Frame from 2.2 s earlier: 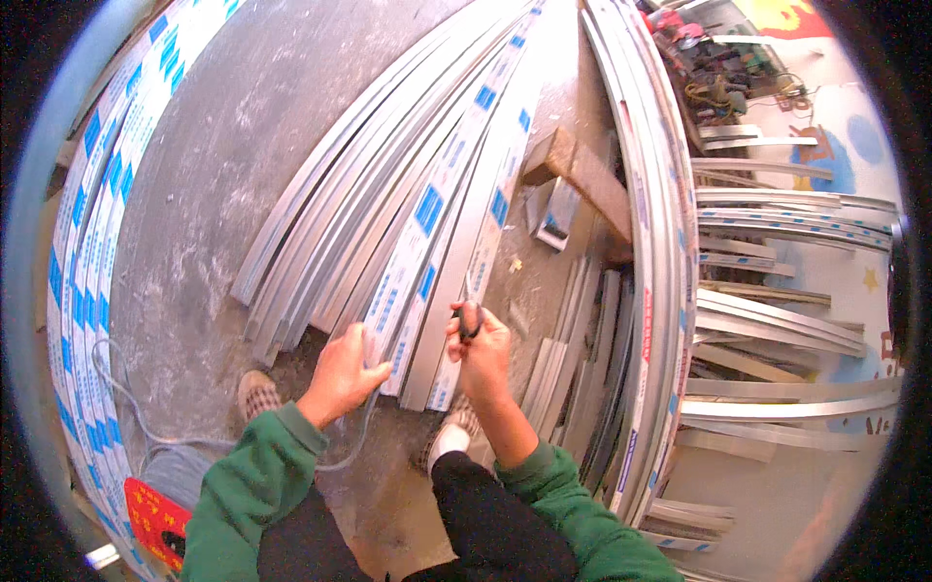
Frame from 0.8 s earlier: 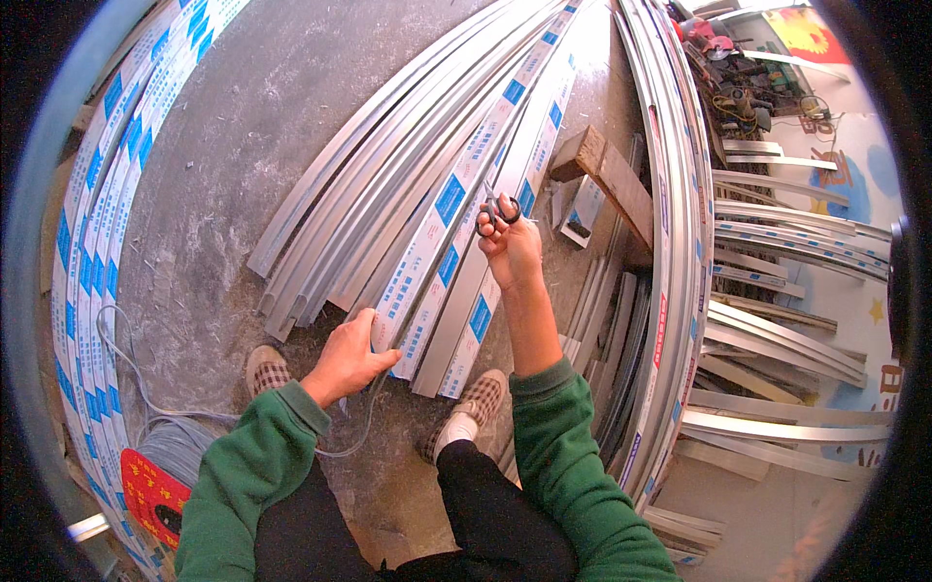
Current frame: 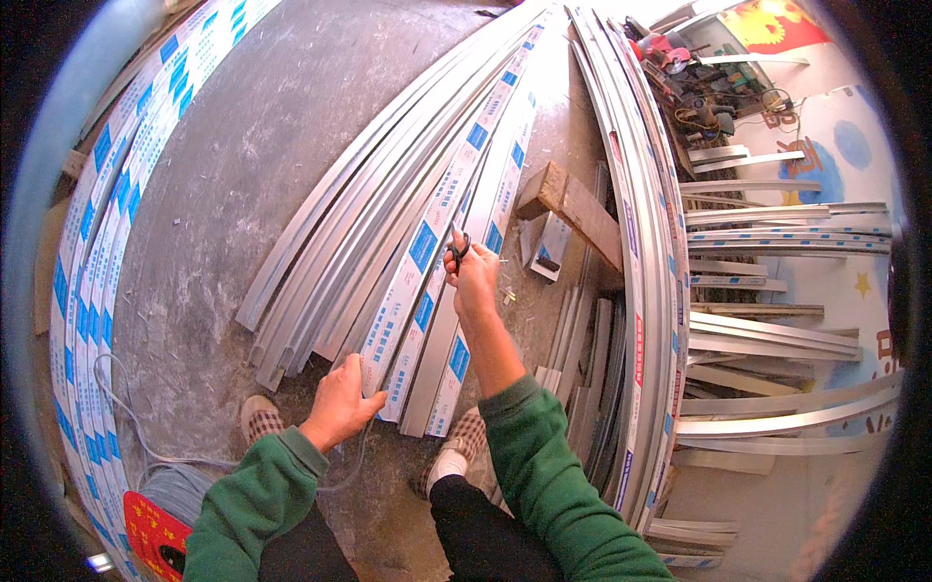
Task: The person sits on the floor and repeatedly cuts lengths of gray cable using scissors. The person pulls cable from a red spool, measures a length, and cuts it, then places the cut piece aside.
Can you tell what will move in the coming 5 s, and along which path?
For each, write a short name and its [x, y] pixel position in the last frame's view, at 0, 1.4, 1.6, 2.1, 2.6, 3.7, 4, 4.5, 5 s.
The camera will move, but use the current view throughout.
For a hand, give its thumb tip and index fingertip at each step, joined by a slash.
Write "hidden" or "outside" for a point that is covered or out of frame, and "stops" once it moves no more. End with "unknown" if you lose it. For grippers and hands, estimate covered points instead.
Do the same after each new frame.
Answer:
black-handled scissors: [457, 249] [492, 154] [490, 154] [466, 146] [471, 135] [484, 109] [482, 107] [486, 106] [471, 134]
aluminum profile with blue-and-white film: [437, 218] [432, 218] [431, 217] [416, 182] [404, 186] [395, 181] [393, 180] [397, 175] [334, 195]
left hand: [385, 395]/[360, 369] [388, 380]/[366, 348] [384, 384]/[365, 351] [334, 405]/[306, 375] [317, 438]/[290, 401] [304, 439]/[279, 398] [301, 438]/[278, 395] [301, 434]/[277, 392] [259, 354]/[250, 329]
right hand: [457, 230]/[452, 247] [486, 140]/[486, 148] [494, 140]/[488, 145] [470, 140]/[460, 148] [475, 130]/[465, 135] [486, 104]/[479, 104] [482, 97]/[478, 110] [492, 101]/[481, 100] [477, 113]/[467, 132]

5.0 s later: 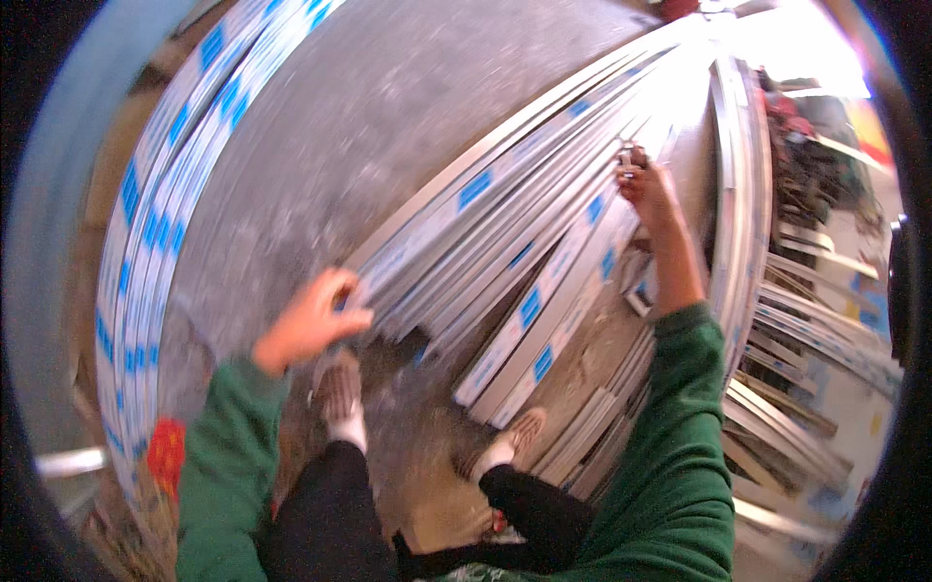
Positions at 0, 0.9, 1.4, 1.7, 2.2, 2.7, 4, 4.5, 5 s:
black-handled scissors: [628, 160] [418, 372] [390, 377] [387, 372] [391, 387] [366, 488] hidden outside outside
aluminum profile with blue-and-white film: [488, 178] [469, 221] stops
gray cable: [208, 351] [226, 360] [236, 361] [235, 363] [245, 361] [252, 435] [571, 367] [227, 274] [257, 324]
left hand: [369, 319]/[360, 287] [344, 351]/[334, 348] [354, 367]/[339, 366] [354, 370]/[343, 367] [343, 377]/[338, 376] [343, 576]/[349, 559] [296, 462]/[305, 456] [129, 543]/[136, 527] outside
right hand: [640, 144]/[623, 155] [408, 380]/[413, 378] [375, 380]/[393, 386] [368, 370]/[387, 380] [380, 392]/[389, 395] [353, 515]/[347, 463] unknown

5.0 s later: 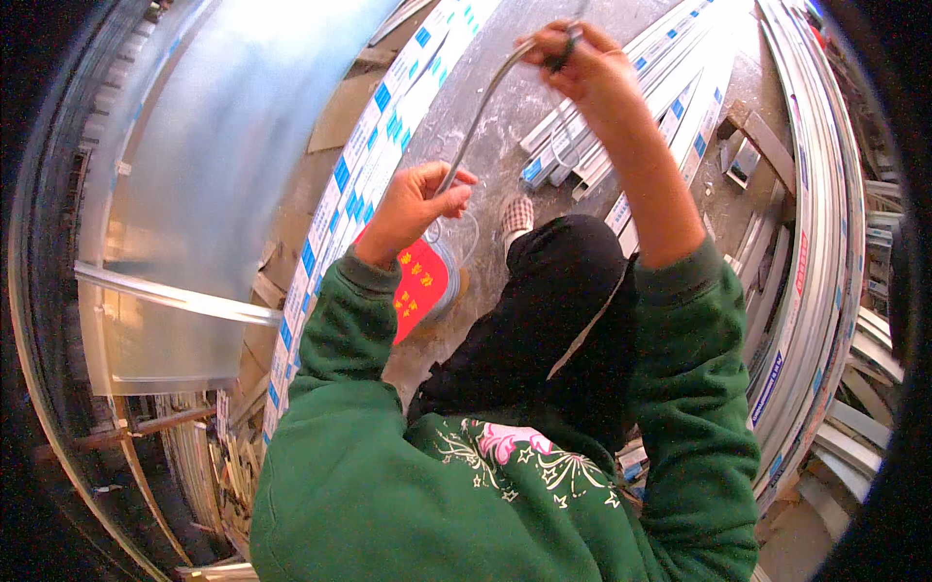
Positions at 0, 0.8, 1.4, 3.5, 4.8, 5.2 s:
black-handled scissors: [565, 42] [672, 39] [683, 46] [617, 51] [624, 159] [647, 141]
gray cable: [481, 105] [567, 114] [526, 134] [432, 109] [479, 56] [475, 128]
red spool of gray cable: [422, 284] [398, 277] [442, 155] stops
left hand: [469, 193]/[474, 187] [380, 285]/[379, 269] [482, 273]/[465, 254] outside outside [442, 38]/[456, 45]
right hand: [550, 37]/[537, 30] [665, 29]/[664, 21] [674, 34]/[672, 27] [605, 35]/[609, 32] [619, 165]/[619, 165] [640, 141]/[638, 145]

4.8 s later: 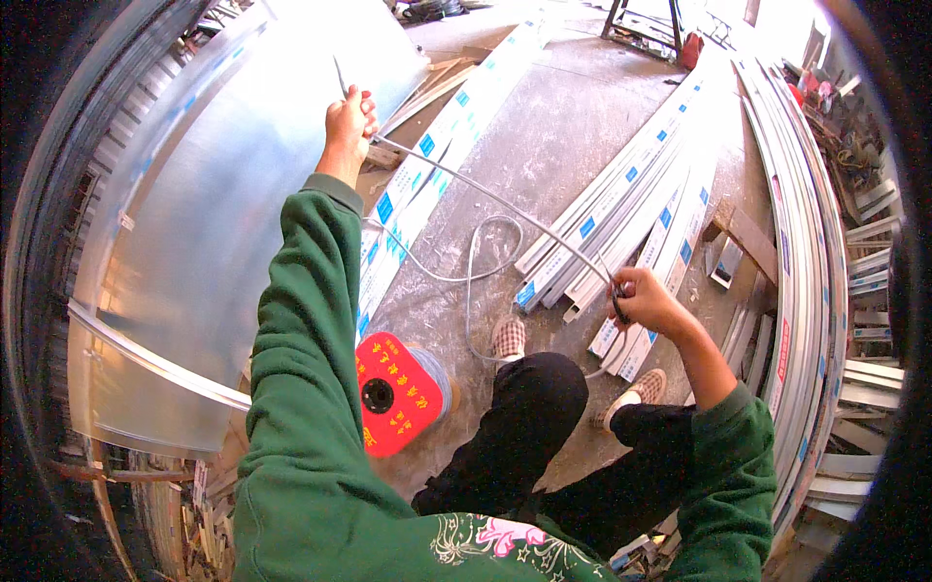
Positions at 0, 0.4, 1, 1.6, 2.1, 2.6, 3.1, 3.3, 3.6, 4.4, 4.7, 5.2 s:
black-handled scissors: [616, 297] [638, 274] [636, 305] [619, 314] [616, 319] [617, 325] [614, 327] [613, 327] [613, 327] [612, 329] [609, 331] [562, 298]
gray cable: [488, 196] [477, 265] [473, 272] [472, 270] [472, 272] [472, 271] [468, 278] stops
left hand: [354, 84]/[370, 94] [452, 168]/[465, 175] [542, 292]/[535, 283] [526, 270]/[522, 270] [526, 275]/[523, 270] [486, 286]/[490, 294] [491, 315]/[492, 316] [492, 315]/[493, 315] [491, 316]/[492, 316] [494, 313]/[495, 314] [501, 309]/[502, 311] [506, 302]/[505, 305]
right hand: [611, 303]/[611, 302] [632, 276]/[630, 278] [629, 305]/[626, 298] [611, 311]/[609, 308] [607, 317]/[606, 313] [609, 327]/[606, 320] [605, 329]/[603, 322] [604, 330]/[603, 323] [604, 330]/[602, 323] [603, 330]/[605, 326] [602, 329]/[602, 328] [556, 296]/[563, 310]

